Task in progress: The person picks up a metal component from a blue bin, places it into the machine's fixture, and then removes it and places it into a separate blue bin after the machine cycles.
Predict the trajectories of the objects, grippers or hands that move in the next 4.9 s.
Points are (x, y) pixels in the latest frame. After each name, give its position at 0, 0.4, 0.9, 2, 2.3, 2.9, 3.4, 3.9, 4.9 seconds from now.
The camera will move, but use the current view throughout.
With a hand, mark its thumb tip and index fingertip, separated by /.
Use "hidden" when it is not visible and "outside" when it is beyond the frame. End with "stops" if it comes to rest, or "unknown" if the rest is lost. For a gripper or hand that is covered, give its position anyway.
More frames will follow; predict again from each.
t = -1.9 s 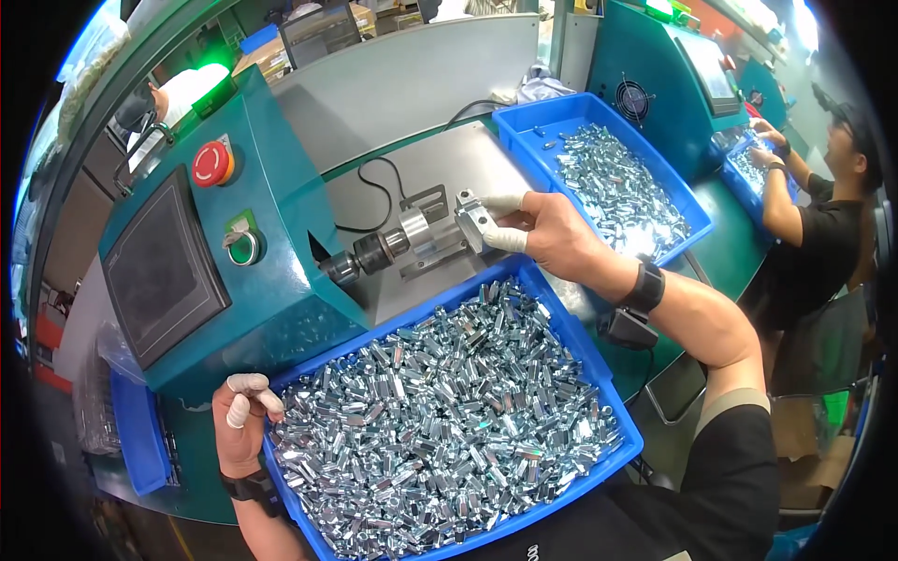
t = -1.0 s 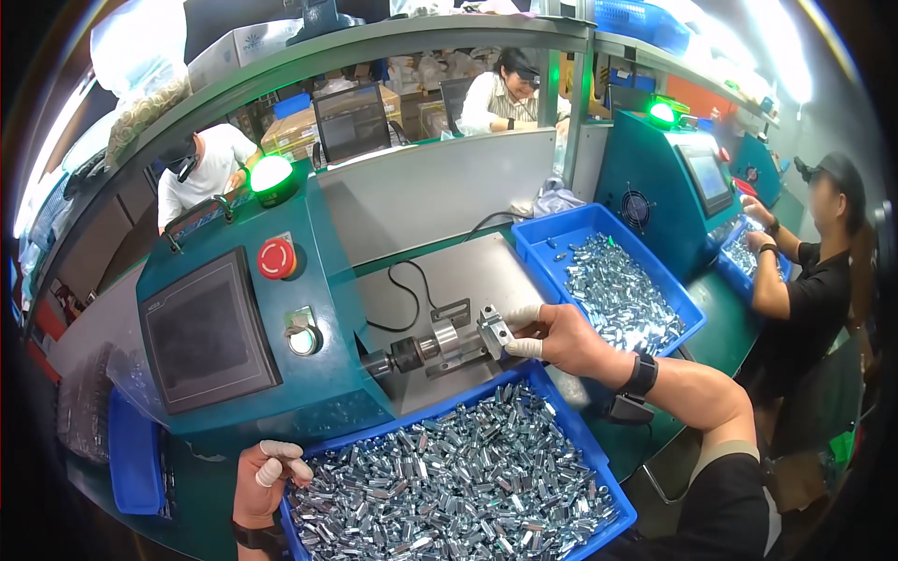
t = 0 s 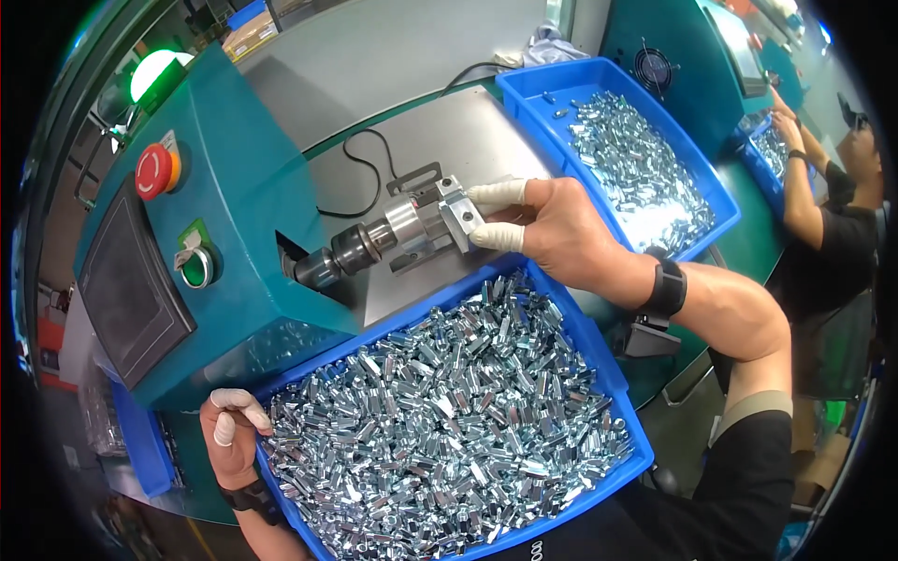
sliding metal fixture block: (459, 213) (450, 212) (439, 213) (441, 218) (480, 223) (476, 209) stops
small silver hex component: (442, 208) (427, 205) hidden hidden (445, 174) hidden hidden hidden hidden
small silver hex component: hidden hidden hidden hidden hidden hidden (482, 313) (470, 173) (457, 185)
left hand: (222, 420)/(244, 399) (214, 413)/(237, 393) (211, 415)/(233, 393) (219, 412)/(239, 388) (225, 412)/(248, 389) (224, 397)/(250, 373) (221, 399)/(245, 376) (233, 417)/(257, 392) (231, 417)/(253, 394)
right hand: (475, 234)/(466, 201) (459, 235)/(450, 201) (448, 243)/(442, 209) (460, 196)/(447, 197) (456, 182)/(467, 157) (592, 151)/(590, 123) (505, 315)/(503, 298) (489, 172)/(480, 162) (490, 197)/(479, 183)

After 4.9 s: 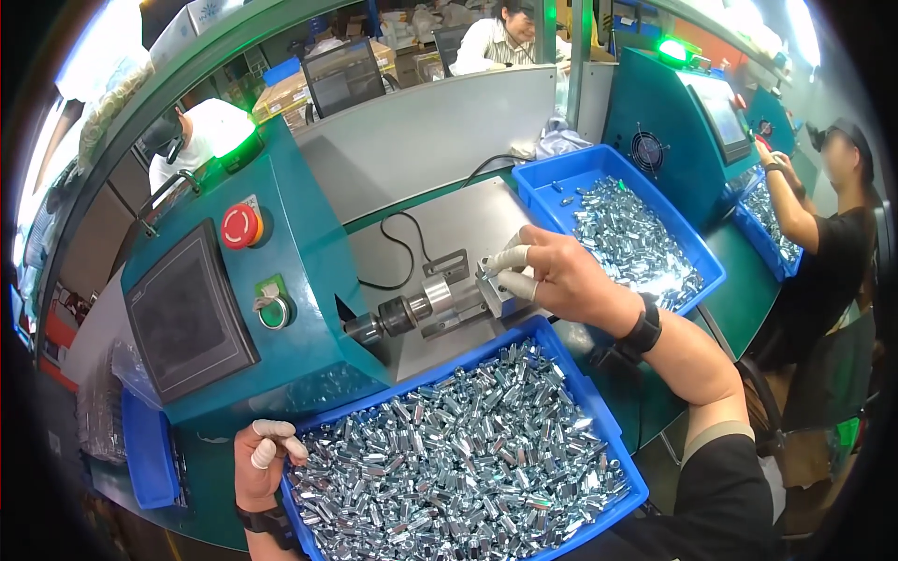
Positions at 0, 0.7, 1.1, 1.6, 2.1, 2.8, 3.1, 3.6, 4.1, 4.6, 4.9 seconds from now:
sliding metal fixture block: (495, 290) (491, 292) (493, 285) (473, 293) (463, 297) (463, 296) (489, 290) stops
small silver hex component: (483, 269) (483, 278) (480, 278) (460, 287) (466, 281) (473, 272) (477, 269) hidden hidden hidden hidden
small silver hex component: hidden hidden hidden hidden hidden hidden hidden hidden hidden (536, 381) (529, 307)
right hand: (508, 280)/(500, 268) (514, 300)/(500, 269) (513, 296)/(504, 272) (491, 308)/(484, 286) (487, 311)/(474, 291) (492, 300)/(472, 280) (488, 273)/(479, 258) (495, 256)/(496, 222) (573, 337)/(561, 311) (553, 392)/(542, 378) (544, 325)/(532, 307)

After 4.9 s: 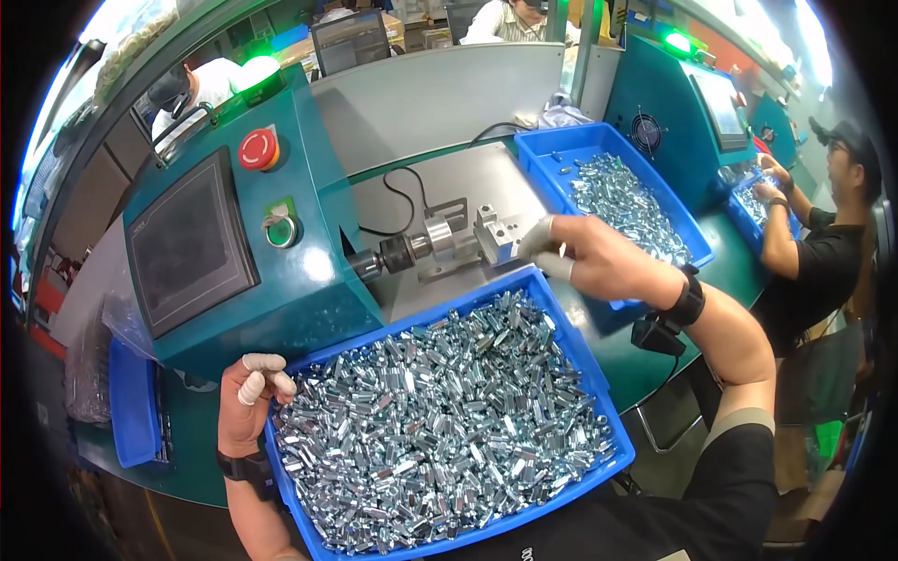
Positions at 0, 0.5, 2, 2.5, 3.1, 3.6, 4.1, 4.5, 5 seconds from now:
sliding metal fixture block: (494, 237) (494, 237) (489, 237) (464, 240) (463, 239) (467, 241) (500, 237) stops
small silver hex component: (526, 255) (490, 215) (476, 230) (452, 233) hidden hidden hidden hidden hidden
right hand: (539, 273)/(529, 256) (501, 214)/(498, 209) (516, 266)/(495, 232) (506, 270)/(476, 244) (505, 267)/(473, 243) (496, 237)/(483, 234) (487, 217)/(491, 187) (603, 174)/(608, 152) (532, 311)/(528, 294)

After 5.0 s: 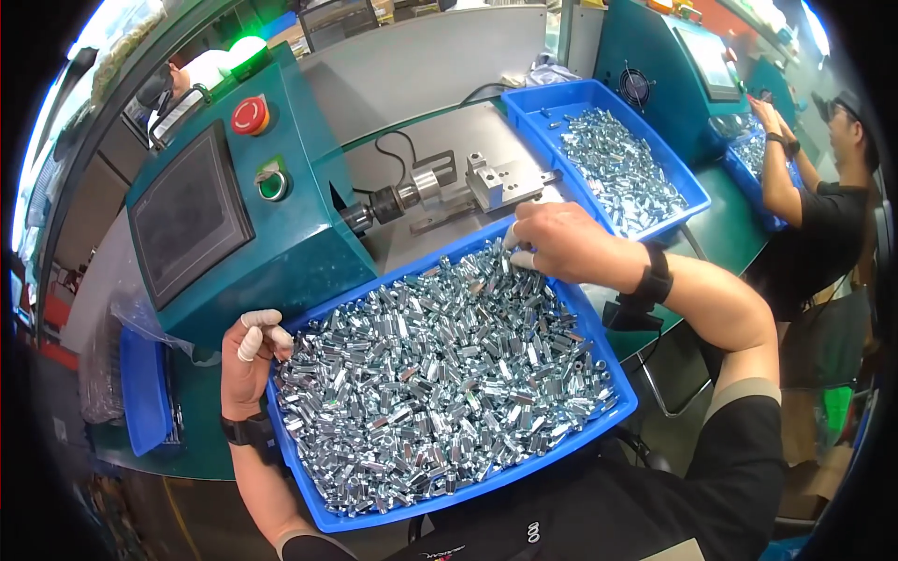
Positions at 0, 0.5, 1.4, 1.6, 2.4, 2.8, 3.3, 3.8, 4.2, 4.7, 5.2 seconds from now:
small silver hex component: (507, 254) (500, 162) (476, 167) (474, 170) (472, 178) stops
right hand: (521, 260)/(516, 243) (511, 173)/(506, 168) (492, 166)/(489, 163) (493, 172)/(489, 166) (497, 186)/(489, 164) (497, 146)/(492, 146) (502, 139)/(505, 153) (512, 136)/(507, 145) (509, 136)/(511, 149) (511, 140)/(513, 154) (513, 179)/(501, 168)

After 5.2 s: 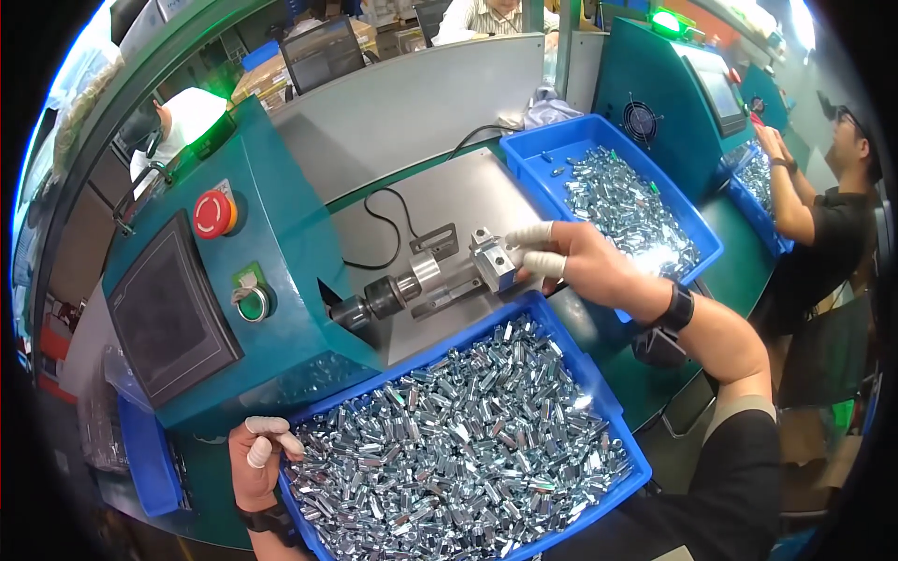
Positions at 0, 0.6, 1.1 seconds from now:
sliding metal fixture block: (492, 261) (485, 267) (472, 275)
small silver hex component: (477, 254) (469, 259) (456, 267)
right hand: (525, 256)/(510, 238) (514, 291)/(495, 251) (503, 295)/(478, 263)

